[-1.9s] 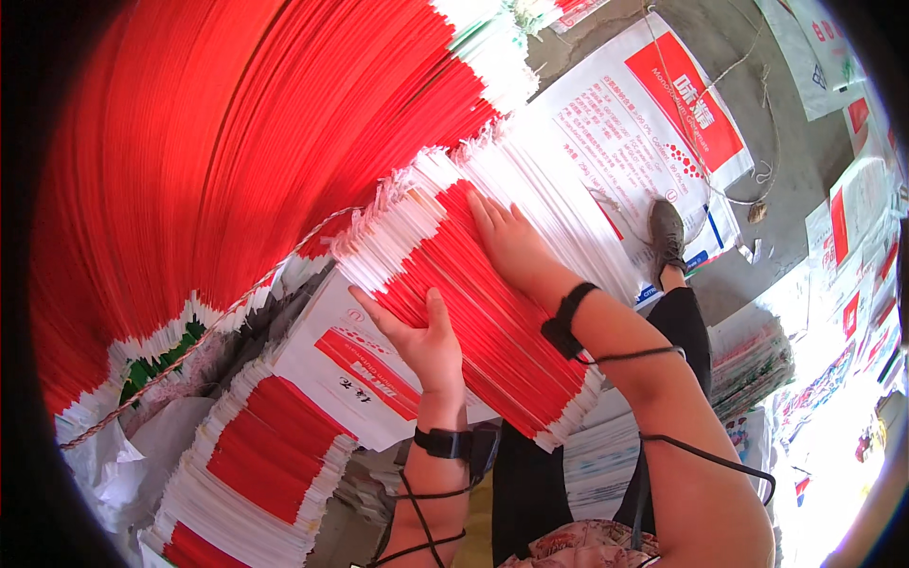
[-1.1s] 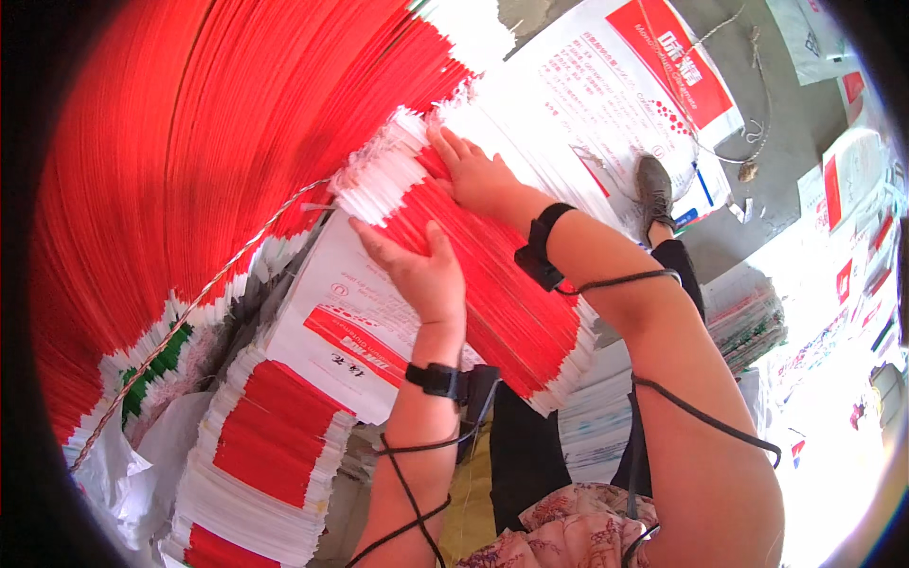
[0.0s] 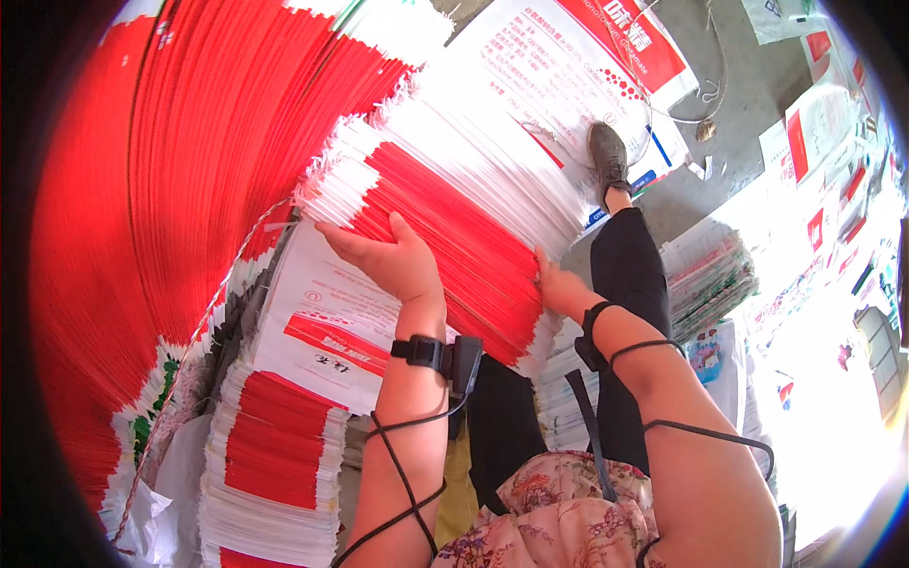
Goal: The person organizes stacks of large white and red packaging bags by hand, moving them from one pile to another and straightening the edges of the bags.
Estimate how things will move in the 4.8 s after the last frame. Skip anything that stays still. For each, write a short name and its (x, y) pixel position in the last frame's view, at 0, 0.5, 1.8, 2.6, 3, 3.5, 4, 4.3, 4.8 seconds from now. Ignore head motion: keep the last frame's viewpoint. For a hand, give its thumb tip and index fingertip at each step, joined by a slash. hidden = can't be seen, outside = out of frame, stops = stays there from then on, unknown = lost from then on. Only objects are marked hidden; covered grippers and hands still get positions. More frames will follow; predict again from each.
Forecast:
stack of red-edged white bags: (405, 270) (386, 283) (377, 296) (386, 294) (388, 291) (372, 303) (378, 304) stops
left hand: (393, 216)/(320, 224) (389, 211)/(322, 216) (404, 198)/(343, 214) (459, 226)/(396, 238) (462, 222)/(398, 234) (461, 224)/(401, 233) (469, 222)/(408, 224) (471, 210)/(410, 217) (501, 241)/(441, 235)
right hand: (539, 285)/(541, 248) (503, 332)/(524, 278) (518, 316)/(516, 260) (552, 271)/(548, 244) (557, 258)/(548, 243) (344, 212)/(334, 138) (347, 183)/(356, 132) (351, 176)/(359, 127) (377, 203)/(397, 141)

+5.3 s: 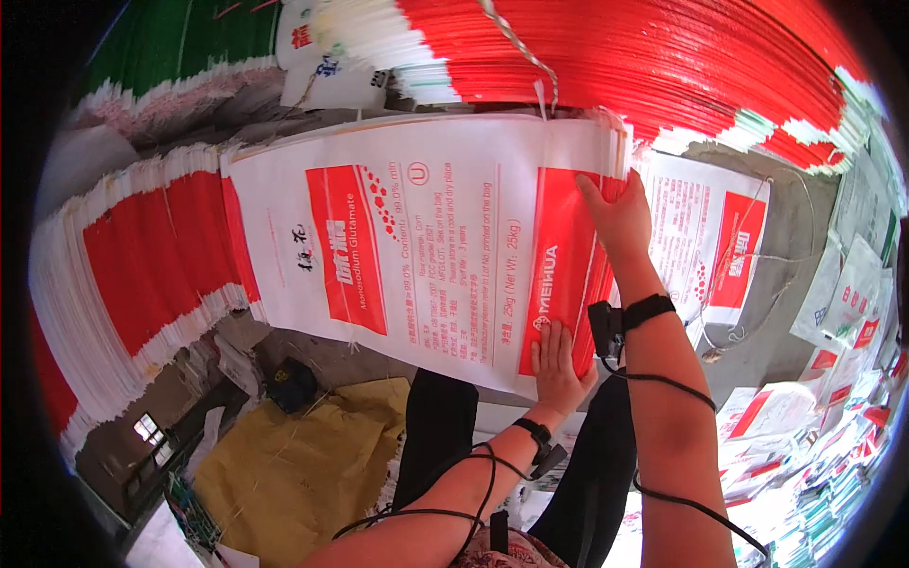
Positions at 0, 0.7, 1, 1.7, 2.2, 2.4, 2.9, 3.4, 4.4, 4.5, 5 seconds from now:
stack of red-edged white bags: (433, 253) (403, 248) (385, 259) (401, 245) stops
left hand: (590, 360)/(563, 327) (588, 384)/(568, 332) (474, 380)/(461, 352) (346, 395)/(349, 381) (391, 473)/(393, 453) (428, 505)/(432, 481) (363, 447)/(369, 426) (332, 408)/(338, 390) (495, 513)/(498, 487) (502, 513)/(506, 488) (510, 498)/(509, 471)
right hand: (581, 180)/(625, 169) (581, 230)/(641, 188) (565, 271)/(572, 223) (530, 501)/(545, 483) (605, 511)/(612, 496) (648, 510)/(651, 498) (552, 515)/(554, 507) (531, 530)/(540, 519) (606, 529)/(611, 520) (593, 528)/(594, 520) (604, 539)/(607, 528)

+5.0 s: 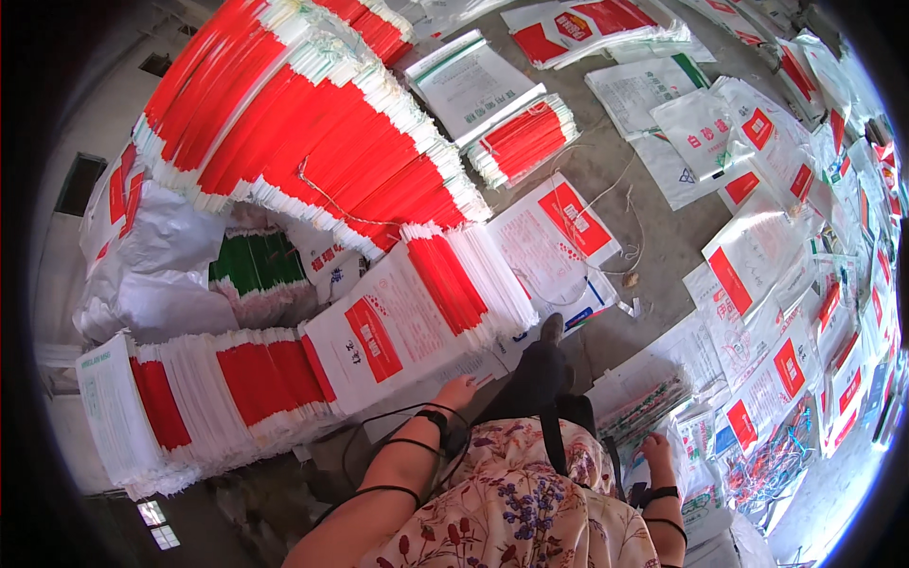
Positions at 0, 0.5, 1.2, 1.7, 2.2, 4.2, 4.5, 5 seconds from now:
left hand: (476, 383)/(475, 376) (459, 337)/(456, 335) (396, 230)/(401, 234) (404, 251)/(409, 251) (413, 252)/(413, 252) (786, 204)/(782, 204) (790, 238)/(784, 237) (803, 223)/(797, 224)
right hand: (648, 440)/(648, 434) (649, 397)/(651, 394) (661, 354)/(662, 354) (663, 331)/(664, 327) (646, 320)/(648, 320) (710, 409)/(705, 411) (738, 421)/(731, 424) (865, 361)/(862, 360)

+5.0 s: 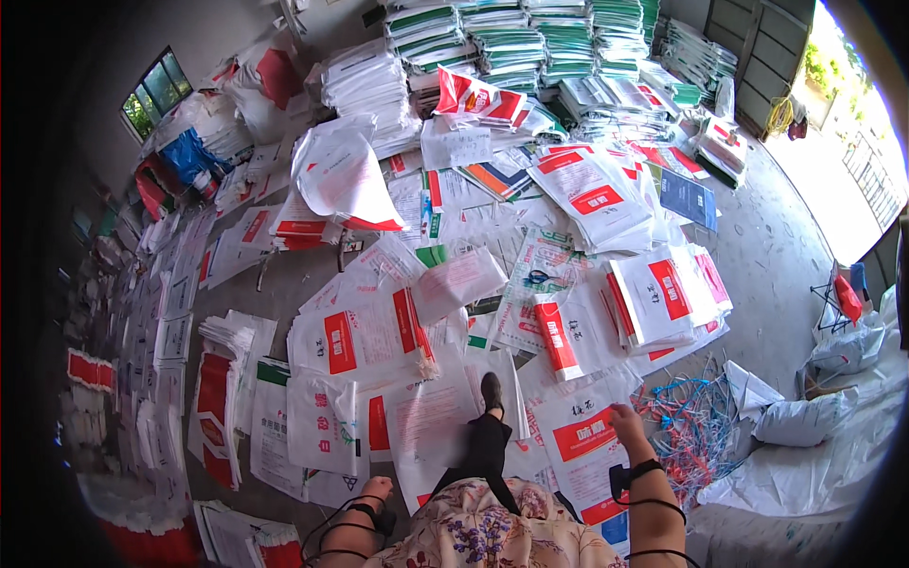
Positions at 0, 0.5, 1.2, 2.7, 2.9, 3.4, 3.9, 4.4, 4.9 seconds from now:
thin bunch of white and red Meihua bags: (345, 177) (345, 177) (345, 177) (345, 177) (345, 177) (345, 177) (345, 177) (345, 177) (352, 206)
left hand: (390, 484)/(393, 484) (416, 336)/(417, 342) (416, 304)/(417, 311) (406, 211)/(408, 219) (418, 212)/(419, 217) (417, 201)/(419, 203) (412, 196)/(412, 197) (403, 207)/(401, 203) (379, 230)/(370, 236)
right hand: (612, 413)/(612, 408) (601, 409)/(602, 408) (582, 207)/(584, 214) (528, 200)/(530, 206) (516, 201)/(517, 206) (467, 261)/(467, 265) (455, 248)/(456, 253) (430, 210)/(429, 210) (397, 211)/(393, 212)

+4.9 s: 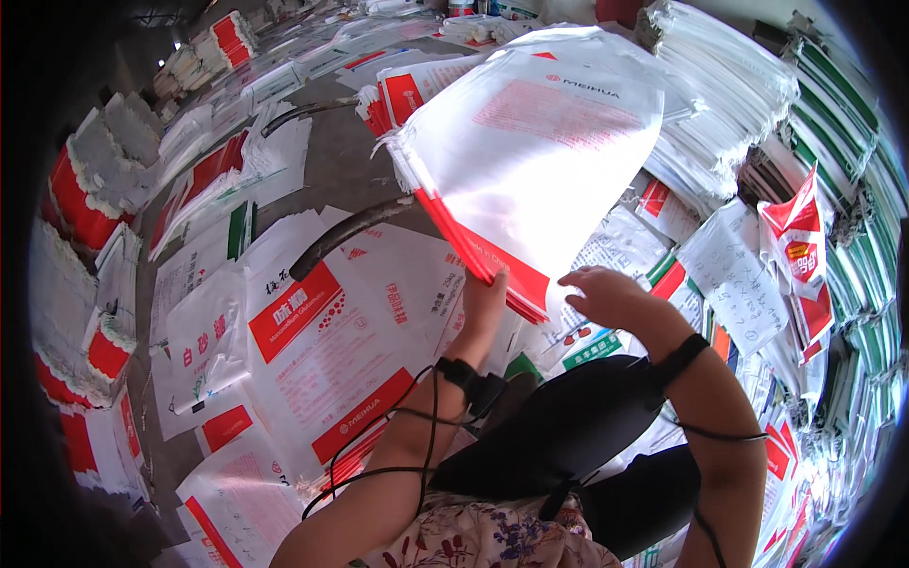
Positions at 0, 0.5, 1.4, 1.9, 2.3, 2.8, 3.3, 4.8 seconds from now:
thin bunch of white and red Meihua bags: (525, 170) (516, 170) (514, 176) (515, 178) (514, 177) (514, 177) (518, 169) (800, 290)
left hand: (507, 272)/(484, 256) (493, 260)/(504, 244) (494, 269)/(503, 244) (494, 271)/(503, 246) (492, 274)/(500, 247) (492, 272)/(503, 246) (503, 261)/(499, 245) (667, 256)/(655, 252)
right hand: (570, 299)/(565, 284) (523, 285)/(521, 257) (536, 257)/(528, 241) (529, 273)/(522, 251) (529, 278)/(517, 249) (525, 281)/(508, 250) (537, 273)/(511, 224) unknown

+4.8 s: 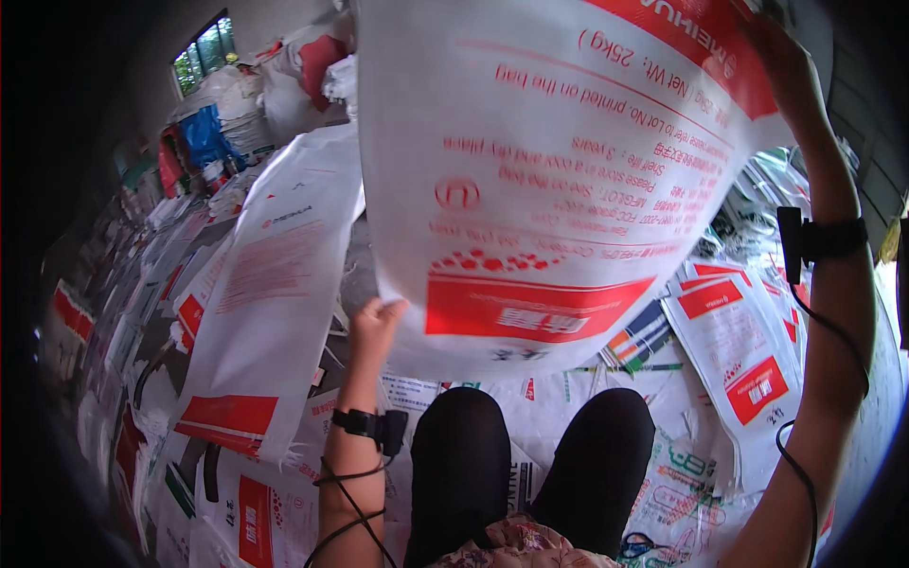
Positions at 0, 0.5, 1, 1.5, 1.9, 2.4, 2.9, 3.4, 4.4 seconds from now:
thin bunch of white and red Meihua bags: (554, 199) (566, 372) (556, 374) (512, 348) (509, 376) (487, 356) (476, 357) (482, 360) (480, 345)
left hand: (402, 301)/(397, 305) (432, 382)/(426, 373) (422, 364)/(409, 352) (418, 313)/(414, 296) (425, 436)/(431, 446) (421, 422)/(426, 432) (402, 416)/(407, 421) (436, 425)/(449, 432) (415, 398)/(417, 397)
right hand: (748, 30)/(742, 14) (677, 356)/(677, 350) (660, 390)/(659, 384) (636, 362)/(634, 363) (641, 377)/(637, 376) (619, 363)/(616, 363) (606, 378)/(604, 377) (616, 377)/(609, 371) (610, 355)/(605, 353)

